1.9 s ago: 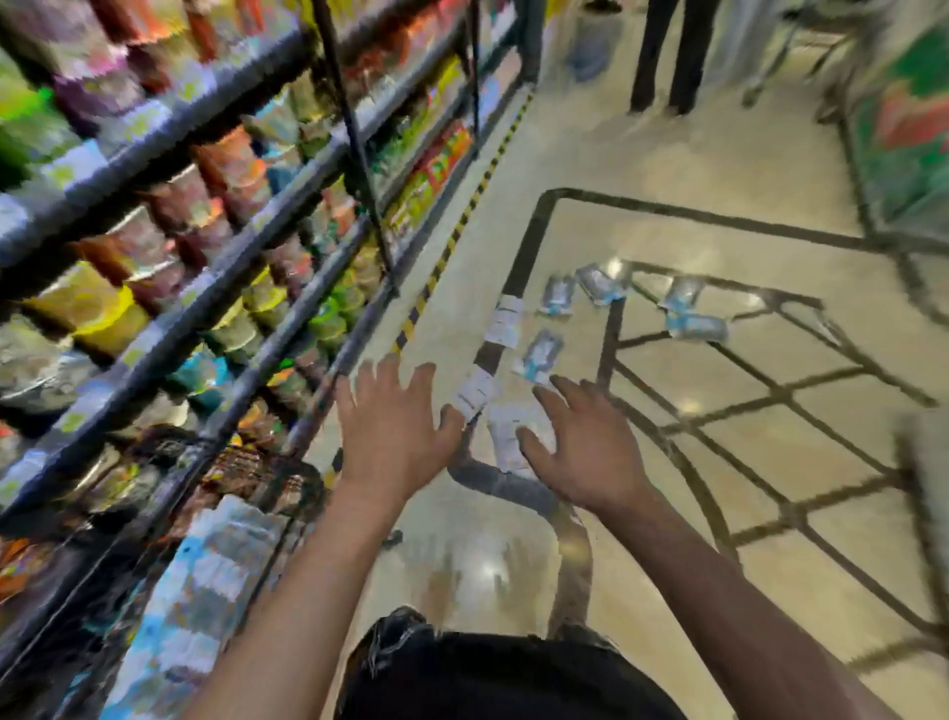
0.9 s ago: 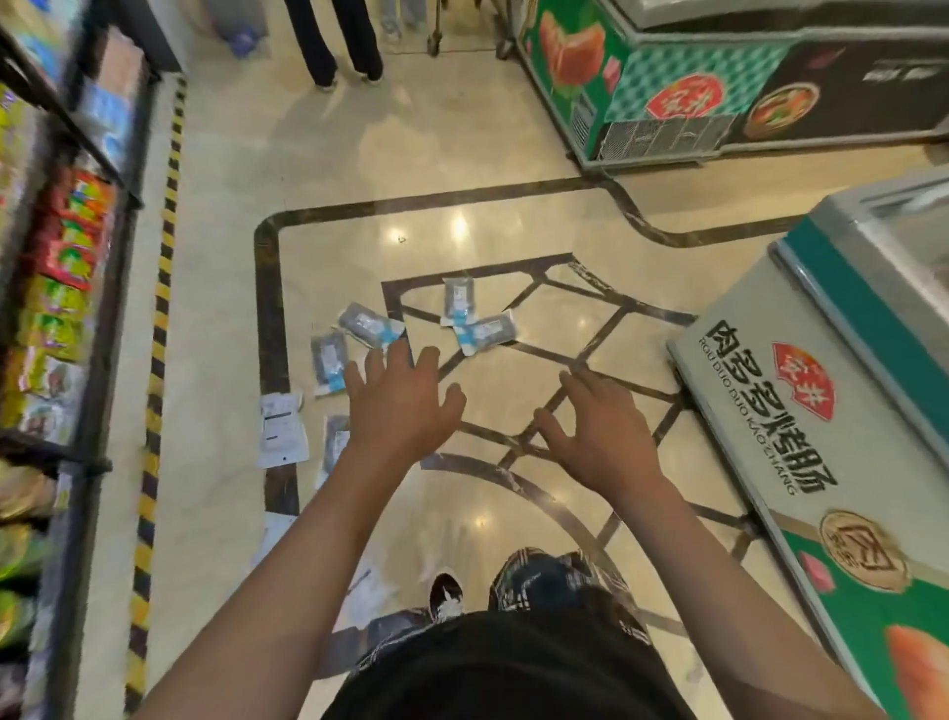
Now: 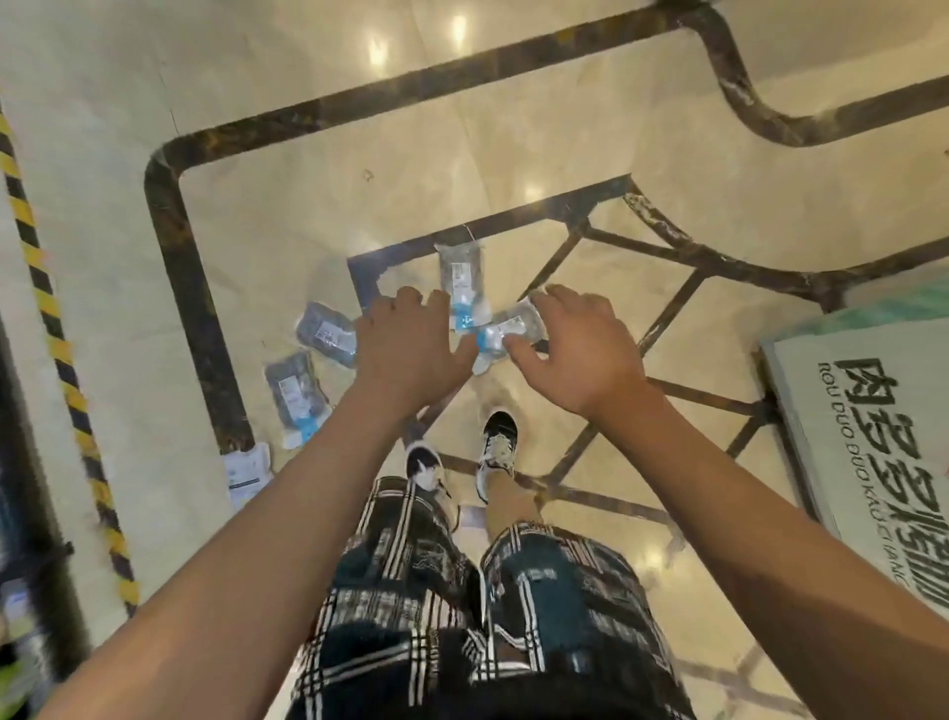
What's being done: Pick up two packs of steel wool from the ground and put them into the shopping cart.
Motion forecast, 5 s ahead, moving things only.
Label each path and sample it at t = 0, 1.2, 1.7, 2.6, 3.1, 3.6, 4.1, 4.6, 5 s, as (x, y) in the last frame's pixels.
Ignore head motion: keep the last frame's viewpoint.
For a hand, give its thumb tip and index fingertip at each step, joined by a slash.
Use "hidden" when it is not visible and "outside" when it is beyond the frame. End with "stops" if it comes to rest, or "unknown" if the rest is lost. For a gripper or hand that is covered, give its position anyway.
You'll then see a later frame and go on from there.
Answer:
steel wool pack with blue label: (461, 282) (443, 308) (442, 304) (536, 60) (802, 152) outside outside outside outside
steel wool pack with blue label: (509, 328) (506, 344) (515, 344) (765, 117) outside outside outside outside outside
left hand: (470, 336)/(434, 314) (438, 318)/(423, 295) (450, 314)/(425, 306) (547, 22)/(501, 52) (838, 113)/(804, 107) outside outside outside outside
right hand: (510, 337)/(533, 309) (504, 351)/(536, 339) (507, 346)/(526, 351) (801, 52)/(767, 93) outside outside outside outside outside

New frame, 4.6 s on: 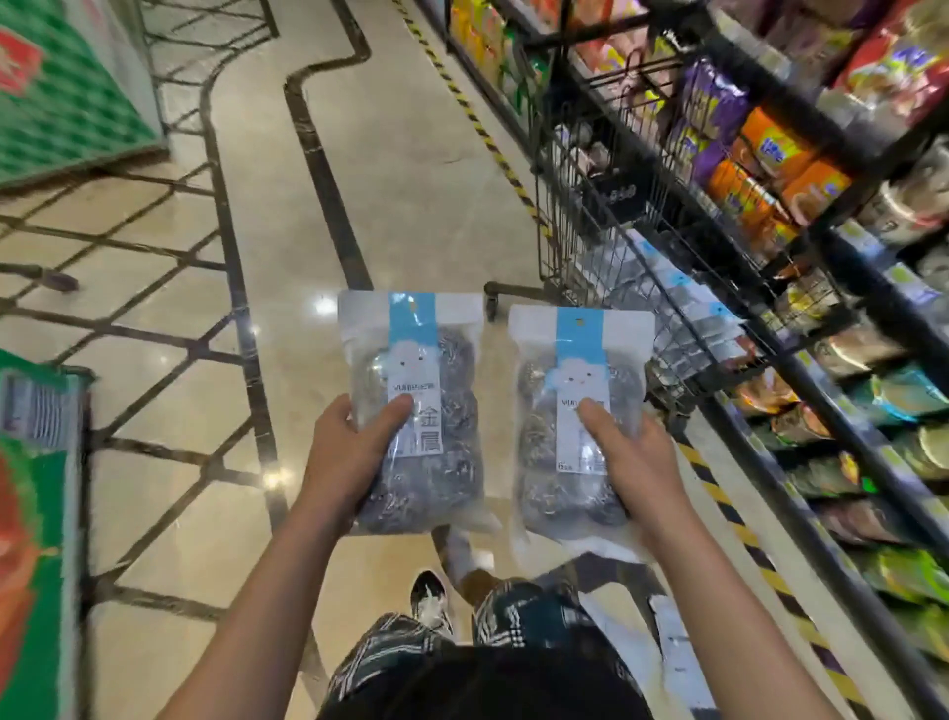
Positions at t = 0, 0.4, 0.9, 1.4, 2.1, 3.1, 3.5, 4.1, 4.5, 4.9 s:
steel wool pack with blue label: (415, 411) (557, 255) (664, 171) (627, 236) (632, 233) (684, 120) hidden hidden hidden hidden
steel wool pack with blue label: (580, 428) (672, 291) (751, 208) (667, 261) (672, 254) (698, 149) hidden hidden hidden hidden
left hand: (407, 395)/(395, 397) (559, 229)/(546, 237) (670, 159)/(654, 163) (638, 227)/(620, 226) (625, 236)/(632, 222) (723, 277)/(773, 297) (579, 445)/(640, 494) outside outside outside
right hand: (584, 407)/(582, 400) (683, 290)/(678, 295) (751, 211)/(747, 235) (668, 251)/(655, 285) (655, 272)/(664, 277) (664, 339)/(673, 397) (454, 499)/(433, 581) outside outside unknown

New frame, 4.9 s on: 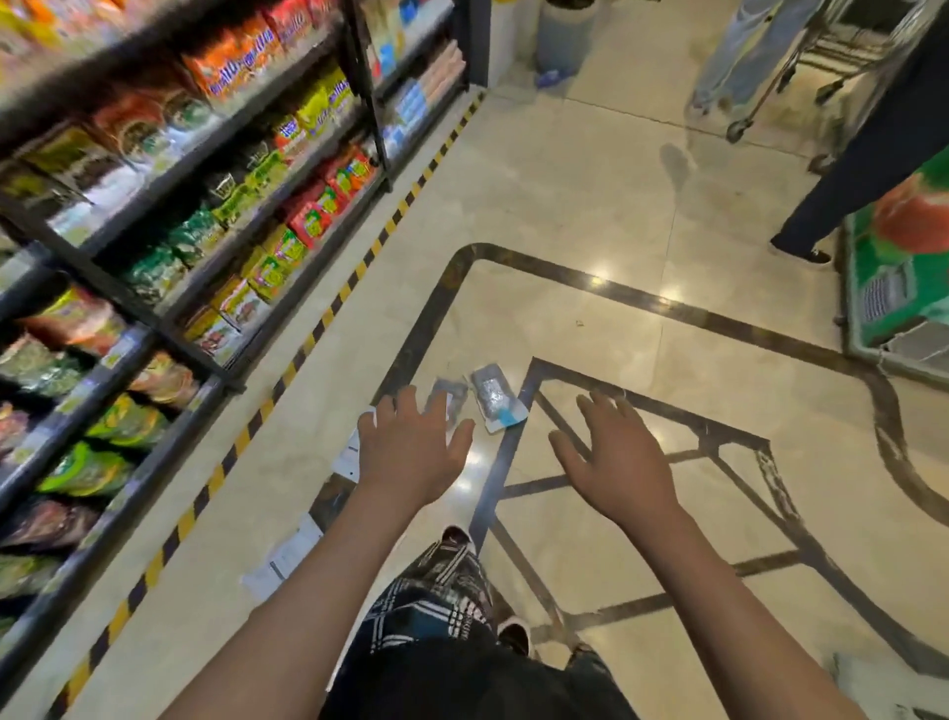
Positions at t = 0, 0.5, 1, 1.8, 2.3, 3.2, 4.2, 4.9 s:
steel wool pack with blue label: (448, 398) (448, 398) (448, 398) (431, 400) (432, 396) (366, 329) outside hidden
steel wool pack with blue label: (498, 396) (498, 396) (498, 396) (508, 388) (508, 387) (423, 267) outside outside
left hand: (462, 421)/(434, 400) (456, 305)/(435, 311) (458, 380)/(441, 377) (445, 397)/(430, 414) (449, 397)/(435, 410) (373, 318)/(375, 335) unknown
right hand: (555, 432)/(580, 399) (508, 303)/(524, 300) (509, 396)/(499, 389) (521, 394)/(518, 373) (509, 397)/(515, 392) (428, 257)/(433, 257) outside outside

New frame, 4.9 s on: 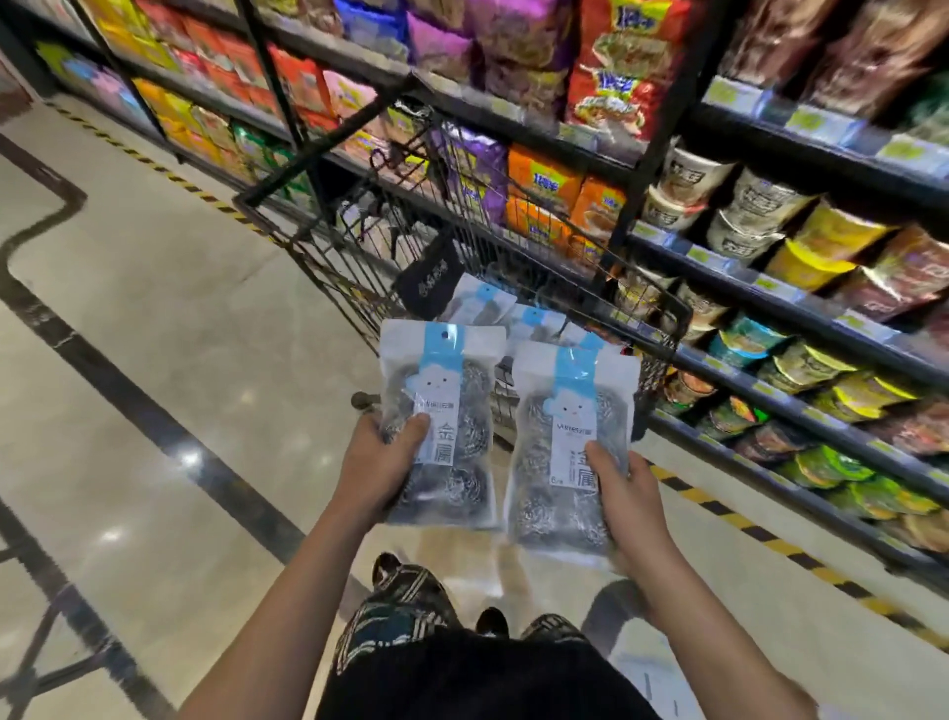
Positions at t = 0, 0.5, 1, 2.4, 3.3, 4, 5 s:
steel wool pack with blue label: (439, 423) (500, 306) (512, 340) (514, 330) stops
steel wool pack with blue label: (571, 448) (562, 344) (573, 356) hidden hidden hidden hidden
left hand: (421, 415)/(403, 422) (495, 284)/(479, 306) (507, 331)/(500, 335) (597, 305)/(617, 277) outside outside outside
right hand: (592, 443)/(591, 443) (567, 346)/(569, 362) (578, 356)/(597, 375) (630, 347)/(688, 362) outside outside outside

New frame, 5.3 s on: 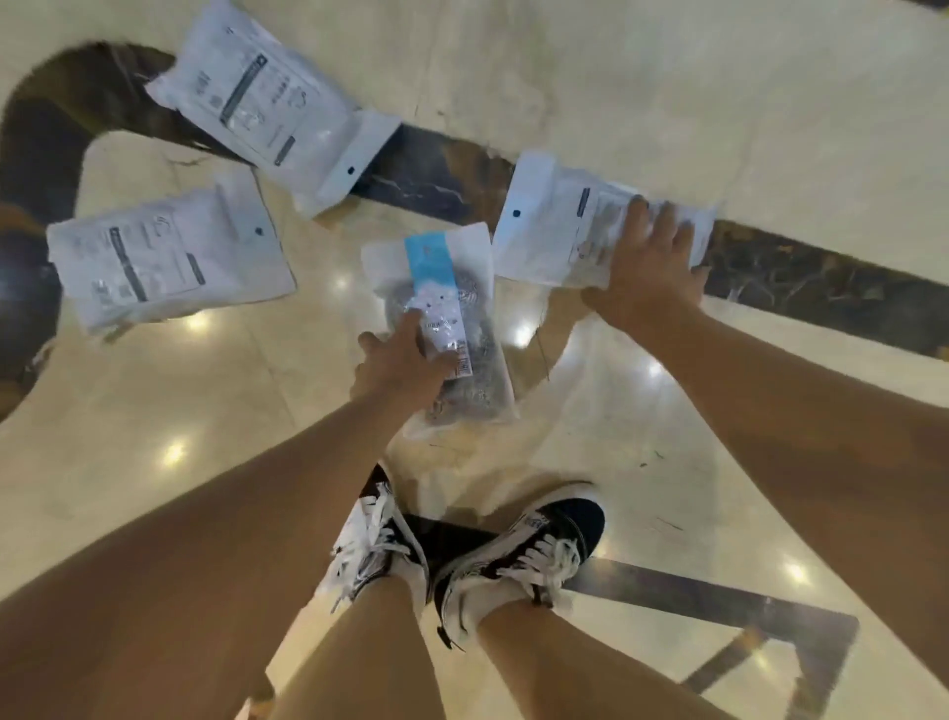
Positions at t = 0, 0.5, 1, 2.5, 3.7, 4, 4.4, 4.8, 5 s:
steel wool pack with blue label: (442, 324) (432, 321) (415, 181) hidden hidden hidden hidden hidden hidden
steel wool pack with blue label: (593, 227) (614, 248) (861, 151) hidden hidden hidden hidden hidden hidden
left hand: (455, 356)/(423, 322) (440, 339)/(375, 292) (412, 194)/(300, 127) unknown
right hand: (584, 294)/(640, 203) (593, 268)/(649, 235) outside/(925, 228) unknown

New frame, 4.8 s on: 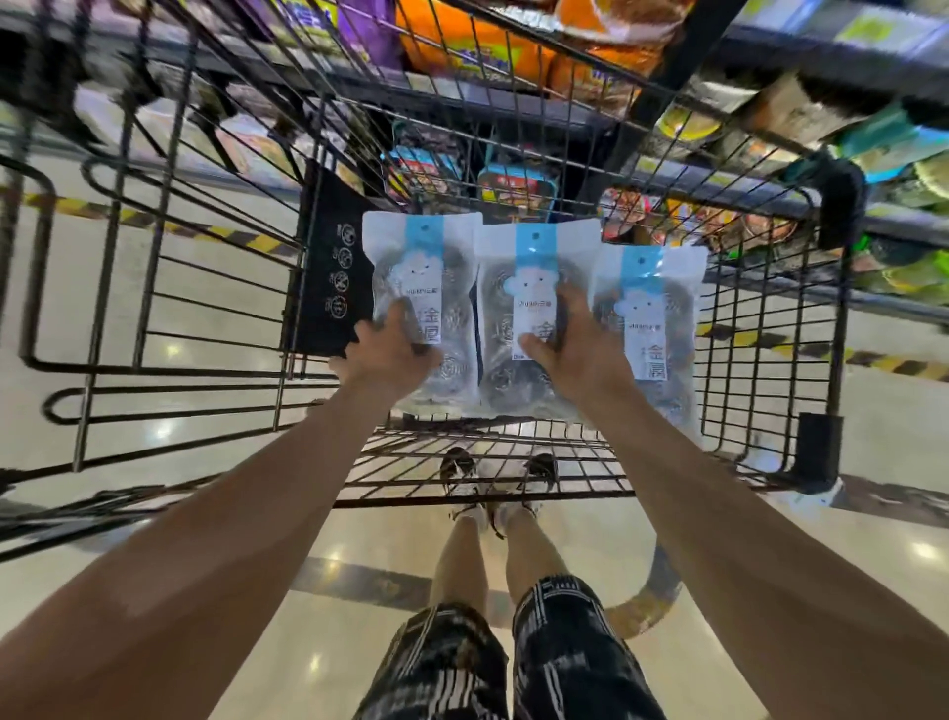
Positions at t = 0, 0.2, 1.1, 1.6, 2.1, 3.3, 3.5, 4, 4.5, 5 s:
steel wool pack with blue label: (535, 315) (534, 315) (520, 301) stops
steel wool pack with blue label: (804, 494) (804, 494) (804, 494) (804, 494) (804, 494) (795, 488) (784, 514) (771, 517) (872, 597) outside
steel wool pack with blue label: (728, 537) (728, 537) (728, 537) (728, 537) (728, 537) (737, 539) (760, 554) (764, 573) (906, 632) outside
left hand: (439, 353)/(411, 313) (428, 343)/(408, 325) outside outside outside (756, 501)/(774, 468) (768, 523)/(761, 515) (767, 525)/(744, 512) (859, 596)/(853, 583) outside
right hand: (522, 337)/(556, 289) (521, 337)/(547, 296) outside outside outside (742, 530)/(764, 538) (780, 555)/(786, 559) (771, 578)/(783, 593) (942, 654)/(931, 651) outside

